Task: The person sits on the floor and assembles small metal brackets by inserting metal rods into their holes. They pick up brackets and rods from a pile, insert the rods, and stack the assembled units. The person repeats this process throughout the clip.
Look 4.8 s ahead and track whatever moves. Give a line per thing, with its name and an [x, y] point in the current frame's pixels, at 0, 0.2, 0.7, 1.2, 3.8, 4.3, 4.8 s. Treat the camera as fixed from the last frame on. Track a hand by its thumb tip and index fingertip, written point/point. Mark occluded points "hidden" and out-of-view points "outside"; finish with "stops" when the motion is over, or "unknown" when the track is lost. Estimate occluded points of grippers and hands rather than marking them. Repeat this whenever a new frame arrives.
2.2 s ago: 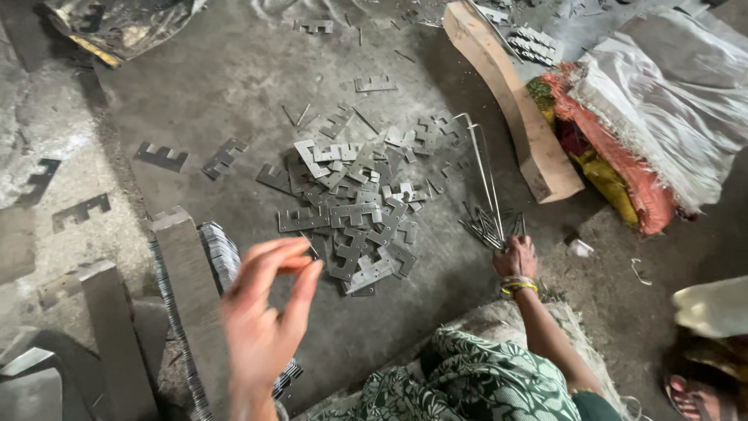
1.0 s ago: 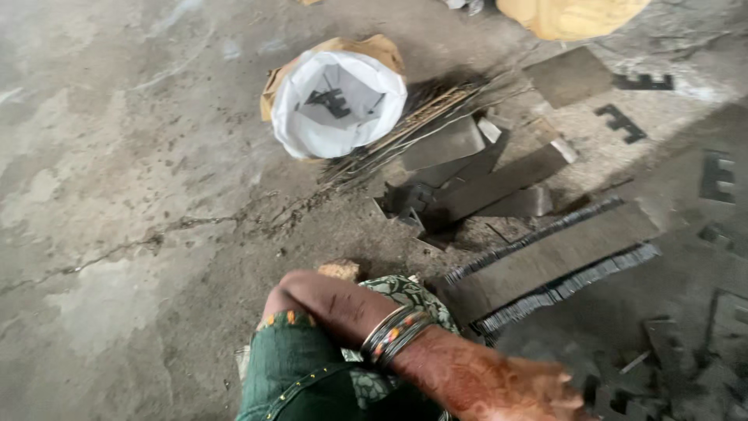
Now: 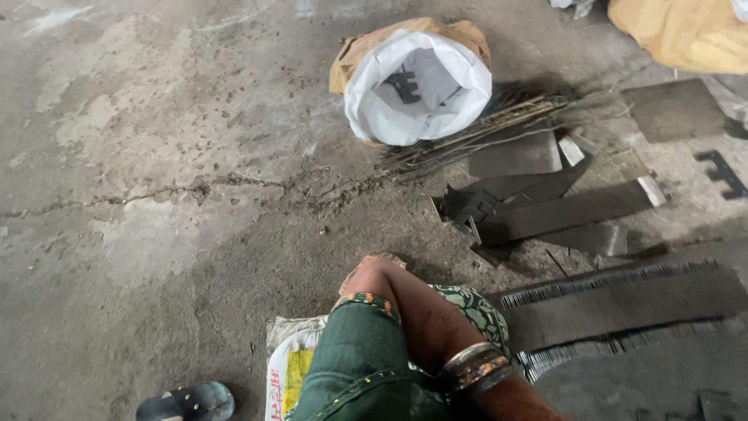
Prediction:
right hand: [496, 295]/[505, 273] [731, 400]/outside outside outside outside outside outside

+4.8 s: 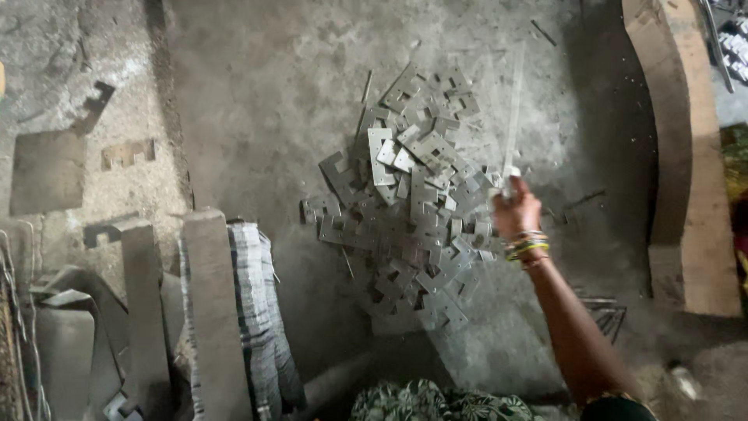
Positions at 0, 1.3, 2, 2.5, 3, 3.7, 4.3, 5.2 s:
long bent wire hook: [514, 117] [460, 270] [498, 140] [529, 233] [585, 227] [580, 248] stops
bunch of E-shaped metal plates: hidden hidden hidden hidden hidden hidden [322, 289] [364, 311]
left hand: [334, 416]/[337, 400] outside outside outside/[360, 412] [314, 272]/[279, 255] [345, 279]/[334, 259] [324, 278]/[319, 256] [353, 301]/[362, 284]
right hand: [496, 187]/[508, 170] [549, 334]/[540, 316] [494, 202]/[502, 182] [542, 315]/[554, 289] [550, 277]/[567, 248] [463, 298]/[432, 266] [454, 272]/[471, 261] [448, 294]/[447, 275]

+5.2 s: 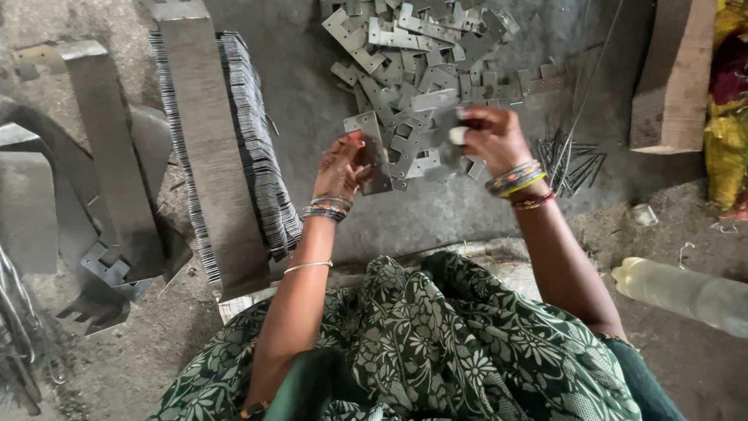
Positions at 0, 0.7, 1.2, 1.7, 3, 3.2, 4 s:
bunch of E-shaped metal plates: [368, 152] [353, 157] [330, 174] [338, 172] [344, 174] [343, 186] [350, 191]
left hand: [359, 137]/[365, 125] [361, 143]/[354, 134] [337, 158]/[330, 146] [309, 139]/[345, 140] [295, 146]/[355, 151] [296, 150]/[356, 158] [307, 151]/[364, 148]
right hand: [457, 126]/[455, 111] [446, 146]/[449, 135] [375, 103]/[380, 88] [398, 125]/[373, 108] [418, 175]/[400, 156] [413, 170]/[402, 142] [449, 148]/[446, 120]

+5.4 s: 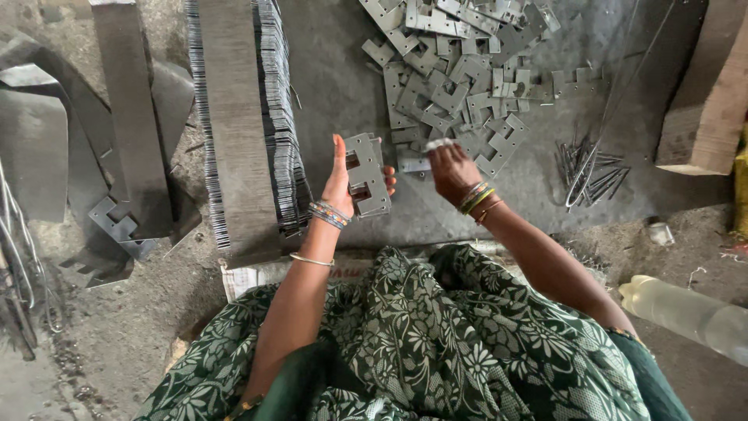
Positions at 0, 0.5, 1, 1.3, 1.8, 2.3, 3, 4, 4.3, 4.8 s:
E-shaped metal plate: hidden [432, 153] [394, 162] hidden hidden hidden hidden hidden hidden hidden
left hand: [331, 130]/[385, 136] [328, 126]/[387, 131] [335, 120]/[388, 142] [329, 131]/[380, 137] [328, 132]/[381, 131] [356, 141]/[381, 139] [383, 157]/[389, 156] [337, 143]/[380, 153] [337, 143]/[383, 151] [361, 151]/[378, 157]
right hand: [430, 157]/[423, 134] [425, 160]/[413, 131] [433, 144]/[417, 125] [404, 113]/[408, 73] [427, 167]/[414, 138] [454, 140]/[457, 127] [452, 134]/[445, 117] [434, 156]/[442, 127] [421, 154]/[416, 135] [429, 164]/[435, 133]

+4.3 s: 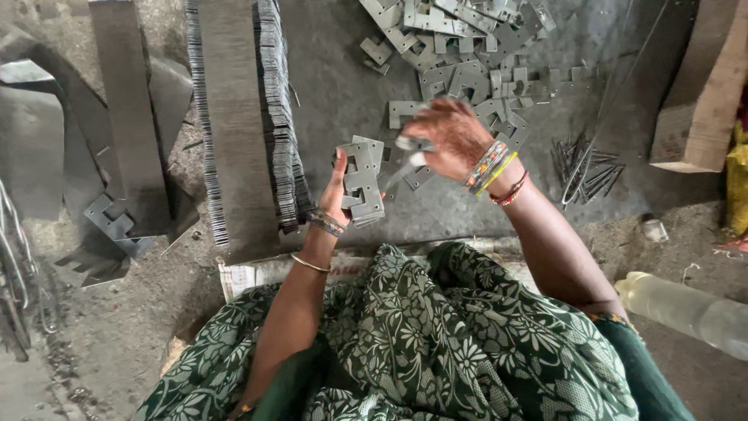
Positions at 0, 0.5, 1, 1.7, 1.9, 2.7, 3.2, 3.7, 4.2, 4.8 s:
bunch of E-shaped metal plates: [362, 179] [358, 178] [360, 182] [353, 175] [358, 179] [371, 179] [372, 177] [369, 170] [382, 165] [389, 170]
E-shaped metal plate: [409, 112] [409, 112] [409, 112] [358, 169] hidden hidden hidden hidden hidden hidden
left hand: [336, 140]/[382, 149] [360, 149]/[376, 155] [341, 140]/[381, 153] [317, 142]/[366, 144] [346, 147]/[369, 150] [348, 141]/[369, 136] [374, 154]/[396, 155] [346, 132]/[388, 144] [361, 138]/[403, 146] [393, 145]/[423, 163]
right hand: [419, 151]/[414, 132] [426, 162]/[432, 131] [414, 134]/[416, 118] [384, 147]/[388, 129] [398, 163]/[377, 160] [421, 156]/[420, 144] [432, 156]/[418, 140] [502, 110]/[498, 85] [510, 105]/[508, 89] [492, 127]/[480, 102]

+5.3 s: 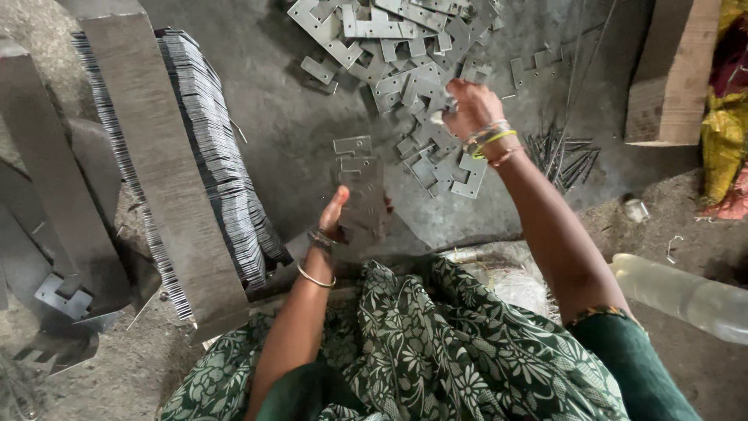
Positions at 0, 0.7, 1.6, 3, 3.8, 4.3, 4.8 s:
bunch of E-shaped metal plates: [360, 193] [351, 200] [354, 202] [353, 204] [354, 204] [332, 203] [332, 205]
left hand: [348, 176]/[384, 178] [345, 174]/[368, 158] [344, 170]/[361, 162] [344, 189]/[363, 178] [330, 180]/[358, 175] [304, 186]/[338, 178] [304, 181]/[333, 175]
right hand: [431, 116]/[435, 89] [444, 144]/[454, 124] [407, 138]/[428, 106] [457, 148]/[459, 133] [413, 171]/[439, 137] [391, 186]/[383, 173] [475, 154]/[489, 146]

